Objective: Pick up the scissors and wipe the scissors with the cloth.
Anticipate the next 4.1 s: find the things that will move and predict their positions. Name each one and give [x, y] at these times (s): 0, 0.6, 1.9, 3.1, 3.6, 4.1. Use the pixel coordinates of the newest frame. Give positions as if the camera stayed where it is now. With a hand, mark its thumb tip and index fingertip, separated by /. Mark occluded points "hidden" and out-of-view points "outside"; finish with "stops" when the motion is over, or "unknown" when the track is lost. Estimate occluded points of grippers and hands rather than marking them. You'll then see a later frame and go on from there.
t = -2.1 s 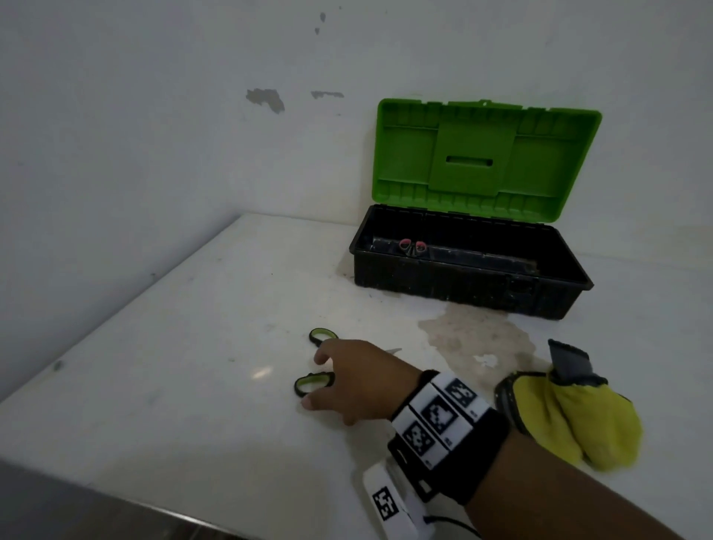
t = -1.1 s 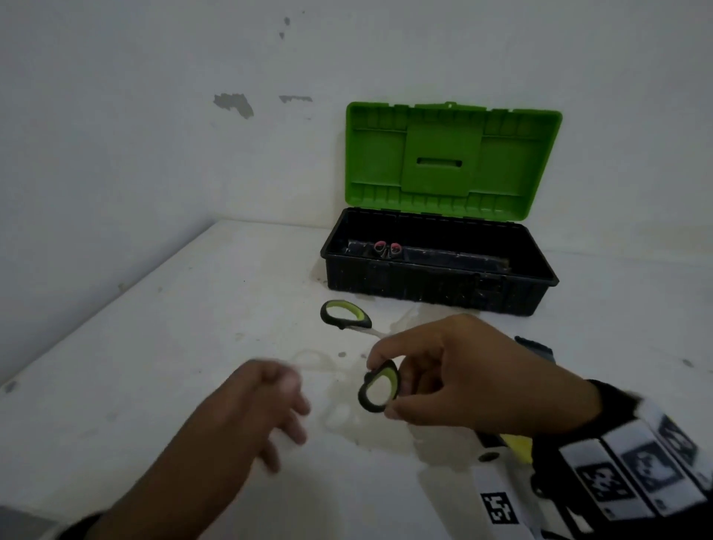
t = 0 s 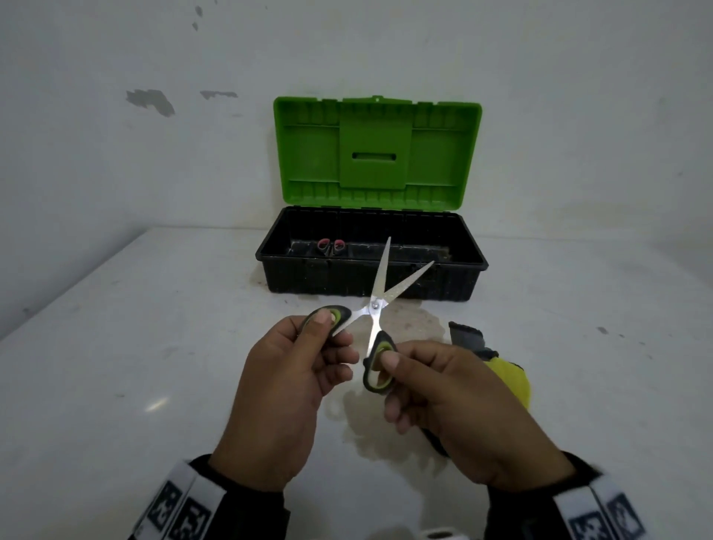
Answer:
green and black scissors: [375, 305] [344, 320] [356, 311] [357, 323] [355, 325] [345, 330]
yellow and grey cloth: [498, 379] [461, 390] [419, 367] [386, 363] [379, 361] [392, 355]
left hand: [323, 316]/[343, 319] [287, 318]/[315, 319] [294, 321]/[325, 319] [295, 333]/[327, 331] [296, 336]/[327, 332] [281, 338]/[315, 339]
right hand: [383, 360]/[373, 379] [471, 353]/[486, 352] [414, 311]/[407, 293] [377, 304]/[377, 304] [372, 307]/[372, 310] [390, 294]/[396, 303]

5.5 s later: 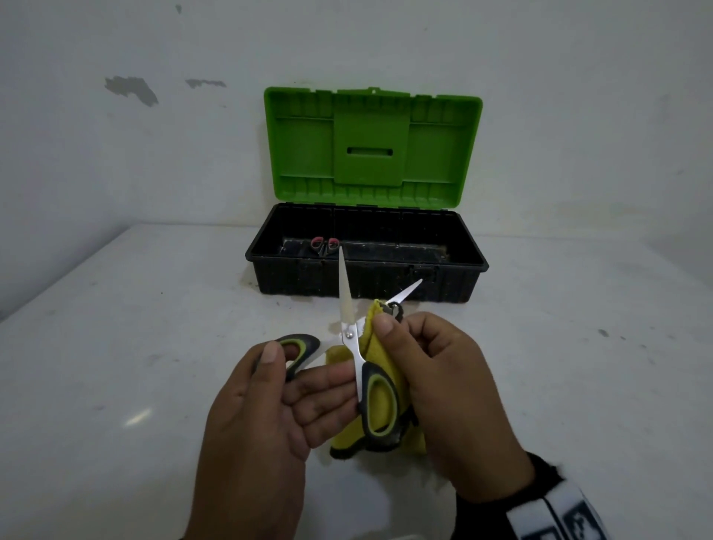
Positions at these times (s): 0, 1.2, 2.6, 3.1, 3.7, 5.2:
green and black scissors: [350, 335] [340, 348] [352, 350] [348, 349] [350, 346] [328, 347]
yellow and grey cloth: [388, 379] [401, 396] [381, 393] [398, 384] [384, 389] [415, 398]
left hand: [271, 342]/[311, 344] [262, 360]/[299, 360] [289, 360]/[322, 357] [283, 361]/[317, 360] [288, 356]/[319, 357] [301, 307]/[314, 332]
right hand: [380, 322]/[384, 355] [398, 315]/[406, 347] [366, 327]/[366, 339] [390, 310]/[391, 324] [375, 314]/[379, 329] [387, 337]/[395, 346]

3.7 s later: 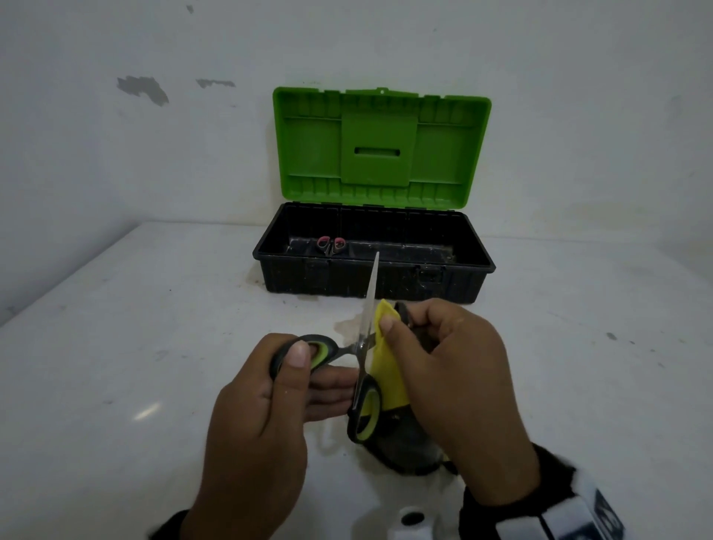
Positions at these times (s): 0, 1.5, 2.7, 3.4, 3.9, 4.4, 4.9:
green and black scissors: [361, 346] [339, 347] [349, 358] [352, 355] [358, 353] [346, 353] [344, 356]
yellow and grey cloth: [393, 390] [426, 400] [404, 413] [393, 359] [398, 399] [390, 365] [381, 401]
left hand: [300, 356]/[330, 357] [312, 307]/[325, 332] [338, 309]/[344, 338] [345, 308]/[353, 333] [343, 306]/[351, 326] [339, 302]/[343, 323] [324, 310]/[335, 334]
right hand: [386, 315]/[389, 330] [398, 338]/[406, 348] [356, 362]/[363, 354] [357, 343]/[362, 351] [373, 329]/[377, 336] [348, 348]/[355, 364] [358, 326]/[363, 343]

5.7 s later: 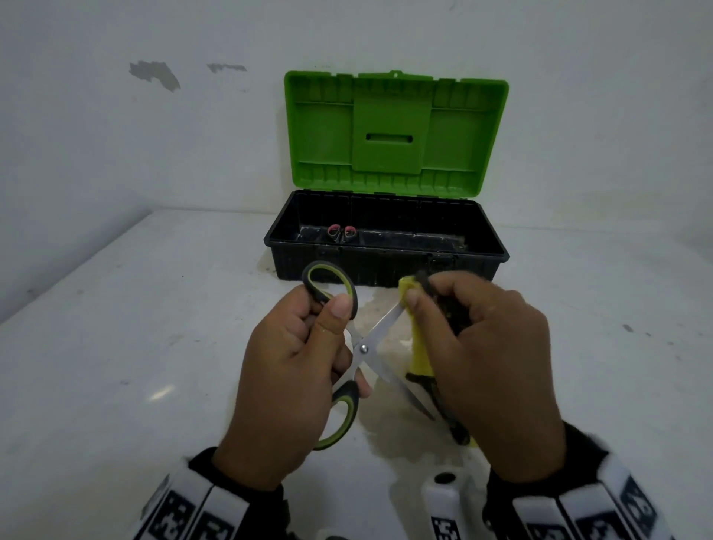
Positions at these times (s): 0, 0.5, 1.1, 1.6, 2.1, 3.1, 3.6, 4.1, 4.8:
green and black scissors: [363, 349] [350, 342] [359, 347] [366, 357] [365, 369] [371, 370] [358, 370] [352, 350] [357, 342]
yellow and grey cloth: [424, 362] [461, 348] [393, 372] [399, 386] [422, 383] [416, 383] [437, 382] [411, 397] [438, 363]
left hand: [344, 301]/[352, 330] [329, 300]/[336, 327] [339, 297]/[347, 329] [345, 308]/[351, 338] [350, 321]/[354, 350] [362, 329]/[362, 354] [348, 317]/[353, 348] [336, 298]/[354, 326] [340, 291]/[356, 321]
right hand: [408, 290]/[409, 301] [468, 264]/[471, 273] [375, 339]/[372, 311] [393, 339]/[378, 317] [412, 322]/[404, 307] [410, 324]/[391, 314] [421, 308]/[410, 295] [392, 338]/[377, 317] [427, 291]/[418, 280]

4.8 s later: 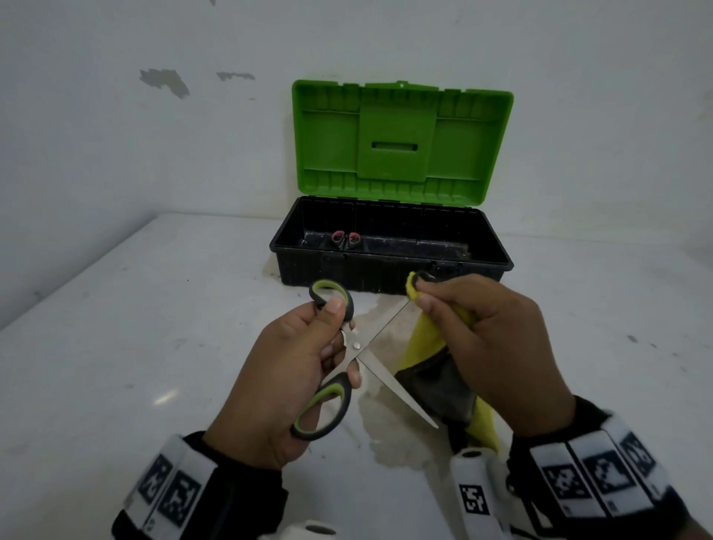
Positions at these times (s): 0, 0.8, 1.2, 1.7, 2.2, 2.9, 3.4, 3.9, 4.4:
green and black scissors: [356, 345] [379, 316] [362, 289] [349, 284] [363, 294] [373, 297] [369, 303] [366, 310] [358, 298]
yellow and grey cloth: [437, 367] [431, 403] [438, 398] [418, 418] [465, 355] [423, 379] [409, 368] [401, 369] [405, 375]
left hand: [340, 294]/[356, 325] [352, 326]/[346, 324] [322, 272]/[307, 275] [314, 279]/[349, 287] [324, 292]/[354, 293] [335, 300]/[379, 290] [326, 298]/[373, 299] [330, 298]/[359, 308] [339, 290]/[354, 308]
right hand: [426, 296]/[418, 285] [389, 292]/[379, 330] [422, 296]/[404, 327] [404, 318]/[386, 349] [453, 284]/[448, 280] [398, 298]/[387, 280] [397, 299]/[387, 285] [397, 306]/[388, 291] [405, 320]/[398, 301]

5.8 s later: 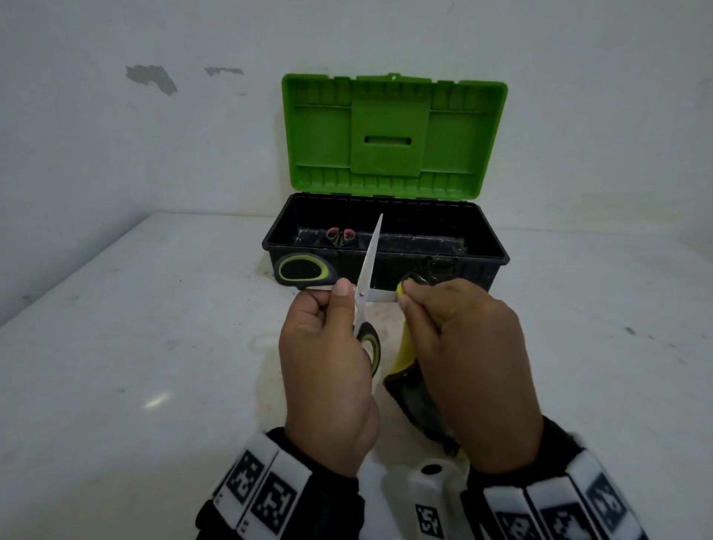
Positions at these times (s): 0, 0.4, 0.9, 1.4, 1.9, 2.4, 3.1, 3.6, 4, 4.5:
green and black scissors: [362, 294] [349, 267] [356, 237] [359, 252] [355, 253] [356, 257] [357, 260] [351, 257] [360, 272] [376, 285]
yellow and grey cloth: [412, 373] [432, 354] [403, 318] [388, 339] [397, 338] [408, 335] [432, 350] [431, 359] [417, 340] [405, 347]
left hand: [342, 277]/[361, 299] [328, 251]/[343, 271] [336, 222]/[355, 237] [343, 234]/[359, 252] [341, 238]/[352, 257] [339, 240]/[351, 265] [342, 242]/[349, 268] [334, 241]/[345, 263] [344, 267]/[359, 269] [364, 273]/[384, 276]
right hand: [404, 298]/[401, 292] [425, 274]/[419, 270] [397, 238]/[396, 237] [381, 255]/[379, 263] [389, 266]/[383, 259] [404, 254]/[397, 253] [418, 265]/[404, 276] [422, 280]/[415, 294] [412, 275]/[414, 254] [389, 290]/[393, 295]

